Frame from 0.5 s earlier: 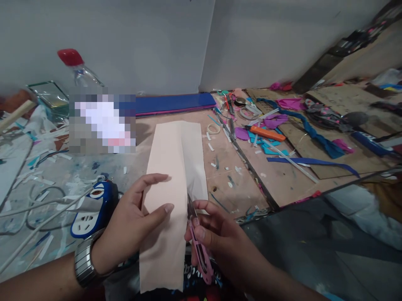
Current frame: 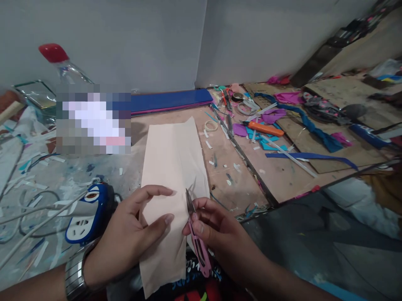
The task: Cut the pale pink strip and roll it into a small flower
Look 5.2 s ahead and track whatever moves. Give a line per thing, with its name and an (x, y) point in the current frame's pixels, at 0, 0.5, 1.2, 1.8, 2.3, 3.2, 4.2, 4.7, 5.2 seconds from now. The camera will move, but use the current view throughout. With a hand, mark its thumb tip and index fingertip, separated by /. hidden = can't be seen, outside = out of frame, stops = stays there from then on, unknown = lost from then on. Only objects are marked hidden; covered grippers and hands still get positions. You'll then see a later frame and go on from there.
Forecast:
pink-handled thread snips: (197, 234) (204, 235) (208, 221) (225, 205) (241, 168) (229, 188) (201, 215) (201, 229) (196, 219)
right hand: (191, 222)/(190, 210) (198, 219)/(194, 213) (204, 208)/(201, 199) (212, 222)/(203, 183) (228, 179)/(220, 166) (224, 189)/(207, 184) (195, 207)/(192, 225) (197, 215)/(198, 234) (193, 206)/(189, 220)

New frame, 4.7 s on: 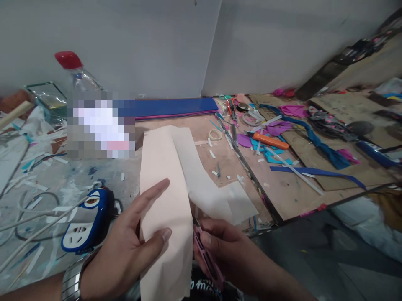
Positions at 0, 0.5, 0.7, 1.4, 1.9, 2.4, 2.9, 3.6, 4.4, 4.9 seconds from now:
pink-handled thread snips: (203, 247) (198, 235) (196, 234) (195, 228) (196, 229) (195, 229) (196, 227) (196, 227) (195, 229) (192, 231)
left hand: (170, 221)/(166, 183) (169, 222)/(166, 184) (168, 225)/(165, 185) (169, 224)/(165, 185) (170, 226)/(166, 186) (170, 226)/(166, 186) (171, 229)/(168, 188) (171, 222)/(166, 186) (172, 221)/(170, 189) (162, 213)/(163, 186)
right hand: (200, 232)/(200, 252) (197, 222)/(190, 236) (193, 221)/(182, 222) (192, 222)/(185, 217) (192, 218)/(186, 219) (190, 217)/(184, 217) (192, 212)/(184, 217) (192, 211)/(184, 213) (189, 217)/(181, 214) (190, 221)/(180, 214)

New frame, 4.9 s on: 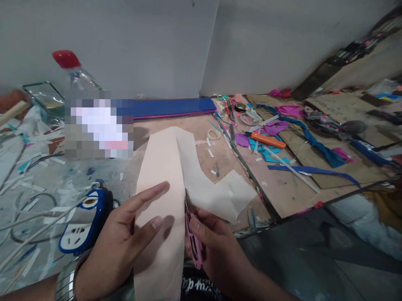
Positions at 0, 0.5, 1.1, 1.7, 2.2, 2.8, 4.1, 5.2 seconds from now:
pale pink paper strip: (168, 206) (166, 203) (168, 203) (169, 204) (179, 210) (180, 202) (168, 195) (161, 187)
pink-handled thread snips: (192, 230) (189, 236) (190, 228) (202, 248) (198, 172) (196, 119) (185, 173) (183, 193)
left hand: (161, 212)/(163, 186) (163, 215)/(160, 182) (163, 220)/(158, 182) (152, 207)/(140, 169) (167, 207)/(163, 184) (178, 211)/(174, 159) (165, 186)/(156, 157) (157, 196)/(148, 162)
right hand: (190, 219)/(179, 213) (184, 234)/(176, 204) (189, 239)/(191, 210) (203, 276)/(190, 241) unknown

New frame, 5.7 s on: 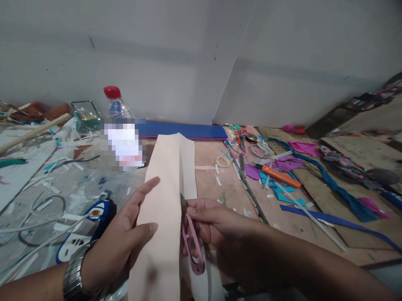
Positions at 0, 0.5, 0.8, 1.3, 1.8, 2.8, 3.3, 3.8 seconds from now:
pale pink paper strip: (165, 213) (170, 216) (169, 216) (171, 214) (171, 214) (173, 215) stops
pink-handled thread snips: (190, 235) (188, 221) (189, 220) (188, 216) (189, 217) (192, 214) (194, 212) (193, 209)
left hand: (159, 222)/(154, 181) (164, 217)/(160, 186) (165, 219)/(162, 186) (166, 221)/(163, 187) (167, 221)/(163, 186) (168, 227)/(165, 190) (169, 228)/(166, 191) (169, 235)/(168, 193)
right hand: (186, 212)/(175, 217) (187, 205)/(180, 206) (187, 201)/(181, 209) (185, 202)/(177, 199) (185, 201)/(178, 202) (187, 198)/(181, 199) (189, 195)/(183, 196) (189, 192)/(185, 198)

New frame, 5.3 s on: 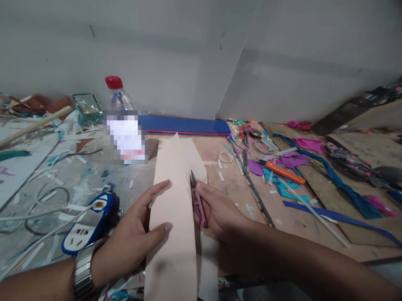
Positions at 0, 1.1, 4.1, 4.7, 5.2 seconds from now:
pale pink paper strip: (177, 209) (178, 215) (182, 220) stops
pink-handled thread snips: (199, 201) (199, 207) hidden (200, 210) (201, 210)
left hand: (172, 220)/(169, 184) (175, 237)/(177, 192) (181, 244)/(182, 200) (180, 245)/(182, 200) (179, 241)/(180, 198)
right hand: (193, 182)/(191, 193) (193, 189)/(187, 201) unknown

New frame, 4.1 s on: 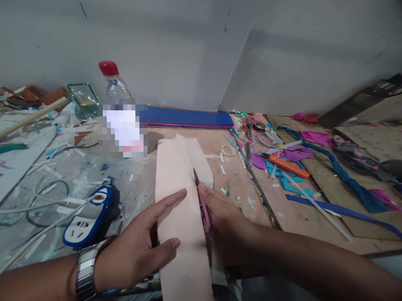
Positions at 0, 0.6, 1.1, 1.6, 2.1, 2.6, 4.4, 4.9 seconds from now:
pale pink paper strip: (183, 213) (183, 213) (182, 213) (181, 212) (182, 212) (181, 212) (185, 212) (176, 208)
pink-handled thread snips: hidden (202, 204) (203, 204) (202, 206) (203, 206) (203, 203) (205, 202) (201, 213)
left hand: (182, 238)/(184, 194) (182, 239)/(184, 194) (180, 235)/(181, 192) (179, 232)/(181, 191) (179, 234)/(181, 192) (178, 234)/(181, 191) (177, 228)/(175, 183) (173, 212)/(165, 172)

